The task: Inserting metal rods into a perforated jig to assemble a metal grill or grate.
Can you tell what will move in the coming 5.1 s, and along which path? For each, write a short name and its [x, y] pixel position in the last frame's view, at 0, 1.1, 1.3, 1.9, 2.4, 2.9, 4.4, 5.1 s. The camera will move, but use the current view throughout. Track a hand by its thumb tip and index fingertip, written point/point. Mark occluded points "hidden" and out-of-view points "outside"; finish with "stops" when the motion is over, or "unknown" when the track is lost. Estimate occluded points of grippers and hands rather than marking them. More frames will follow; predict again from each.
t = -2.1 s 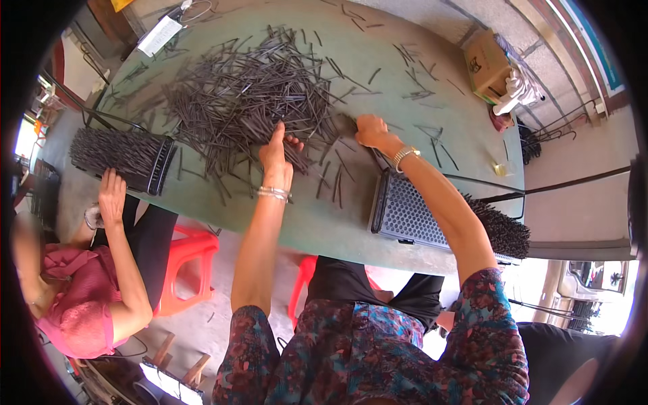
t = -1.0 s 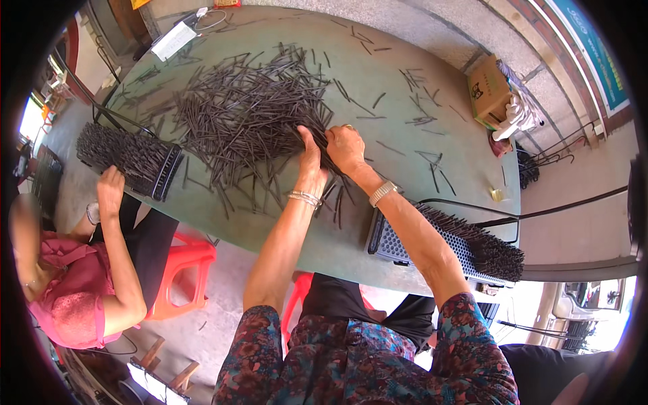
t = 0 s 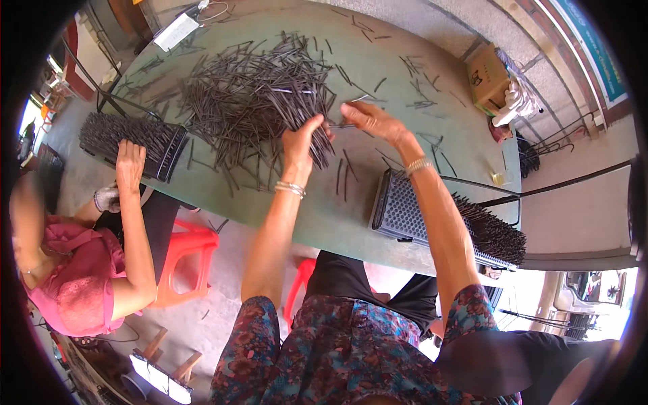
bundle of dark metal rods: [307, 122] [338, 145] [335, 147] [335, 153] [322, 145] [324, 152] [303, 156] [291, 157]
left hand: [319, 116]/[321, 117] [351, 158]/[336, 139] [350, 153]/[335, 138] [350, 154]/[347, 158] [337, 145]/[332, 138] [339, 161]/[321, 143] [310, 142]/[312, 143] [311, 154]/[303, 150]
right hand: [340, 117]/[348, 104] [329, 122]/[342, 118] [329, 112]/[332, 124] [400, 62]/[378, 72] [326, 108]/[324, 120] [334, 121]/[317, 132] [341, 144]/[343, 139] [397, 141]/[393, 138]

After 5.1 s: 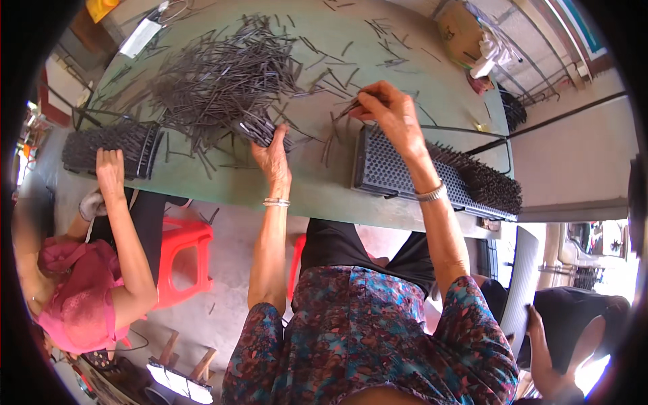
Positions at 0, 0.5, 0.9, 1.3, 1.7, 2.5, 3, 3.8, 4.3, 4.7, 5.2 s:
bundle of dark metal rods: [262, 132] [278, 145] [314, 170] [335, 184] [319, 189] [310, 184] [302, 182] [297, 194] [296, 203] [296, 207] [294, 210]
left hand: [282, 126]/[274, 123] [293, 136]/[290, 138] [325, 161]/[327, 156] [350, 183]/[351, 177] [328, 179]/[330, 170] [322, 176]/[322, 180] [312, 173]/[312, 178] [303, 184]/[302, 187] [303, 195]/[303, 201] [303, 203]/[303, 207] [298, 203]/[298, 208]
right hand: [364, 95]/[360, 94] [399, 120]/[399, 119] [394, 122]/[396, 122] [387, 121]/[389, 118] [352, 124]/[357, 122] [349, 125]/[358, 110] [500, 209]/[508, 215] [506, 218]/[497, 218] [517, 178]/[517, 174] [475, 135]/[489, 136] [477, 130]/[488, 129]

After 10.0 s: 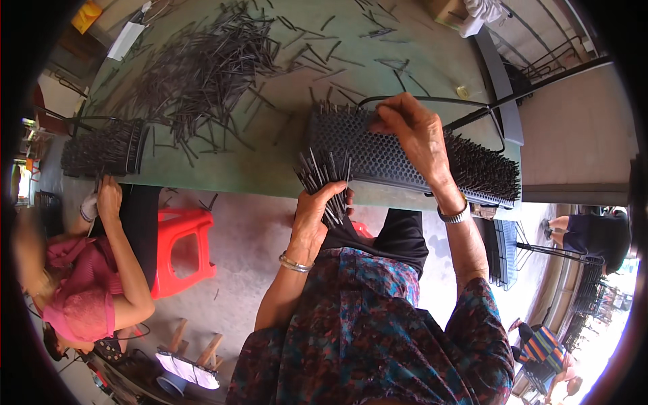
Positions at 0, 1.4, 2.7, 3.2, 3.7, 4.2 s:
left hand: [342, 183]/[344, 185] [333, 174]/[336, 176] [328, 172]/[332, 174] [342, 178]/[345, 185] [349, 178]/[351, 181] [354, 177]/[355, 179]
right hand: [377, 116]/[375, 113] [339, 105]/[341, 96] [375, 114]/[377, 114] [369, 102]/[373, 101] [357, 109]/[361, 102] [362, 116]/[365, 108]

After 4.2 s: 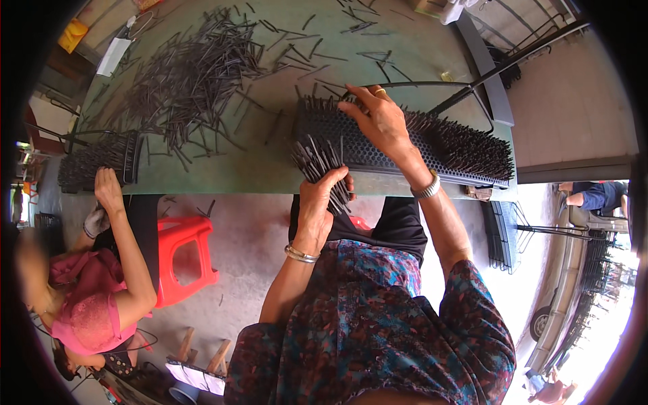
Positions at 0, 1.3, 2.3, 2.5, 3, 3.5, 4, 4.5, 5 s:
bundle of dark metal rods: [324, 170] [330, 166] [348, 173] [350, 173] [352, 174] [352, 173] [352, 174] [356, 175] [358, 175]
left hand: [344, 167]/[345, 170] [353, 172]/[351, 177] [365, 181]/[364, 185] [367, 185]/[365, 188] stops
right hand: [346, 107]/[349, 100] [343, 118]/[343, 110] [350, 99]/[351, 92] [341, 128]/[343, 120] [375, 91]/[379, 90] [362, 101]/[363, 94] [370, 124]/[369, 120] [376, 91]/[380, 88] [364, 101]/[367, 95]

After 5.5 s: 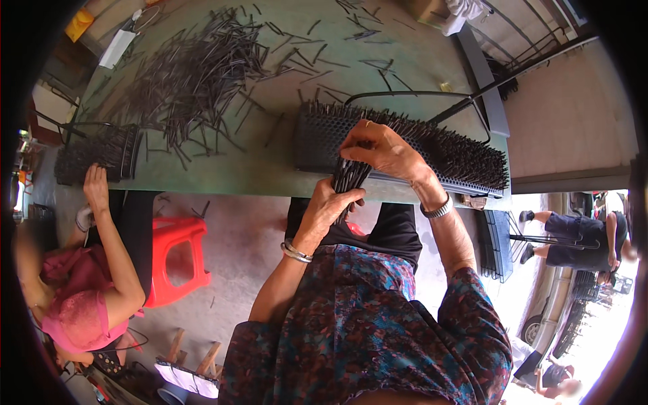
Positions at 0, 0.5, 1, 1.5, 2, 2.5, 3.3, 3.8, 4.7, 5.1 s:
bundle of dark metal rods: [349, 178] [339, 177] [337, 182] [329, 180] [327, 181] [330, 177] [328, 180] [330, 178] [306, 178] [305, 174]
left hand: [363, 191]/[358, 193] [353, 188]/[351, 192] [353, 190]/[352, 195] [345, 188]/[344, 193] [345, 185]/[341, 192] [347, 184]/[344, 192] [346, 184]/[341, 191] [346, 184]/[343, 189] [318, 172]/[323, 168] [316, 165]/[322, 165]
right hand: [345, 155]/[345, 149] [342, 129]/[342, 129] [333, 93]/[337, 92] [328, 93]/[331, 92] [319, 102]/[320, 97] [313, 108]/[313, 101] [318, 157]/[317, 152] [339, 119]/[337, 116] [335, 103]/[336, 99] [330, 100]/[334, 97]

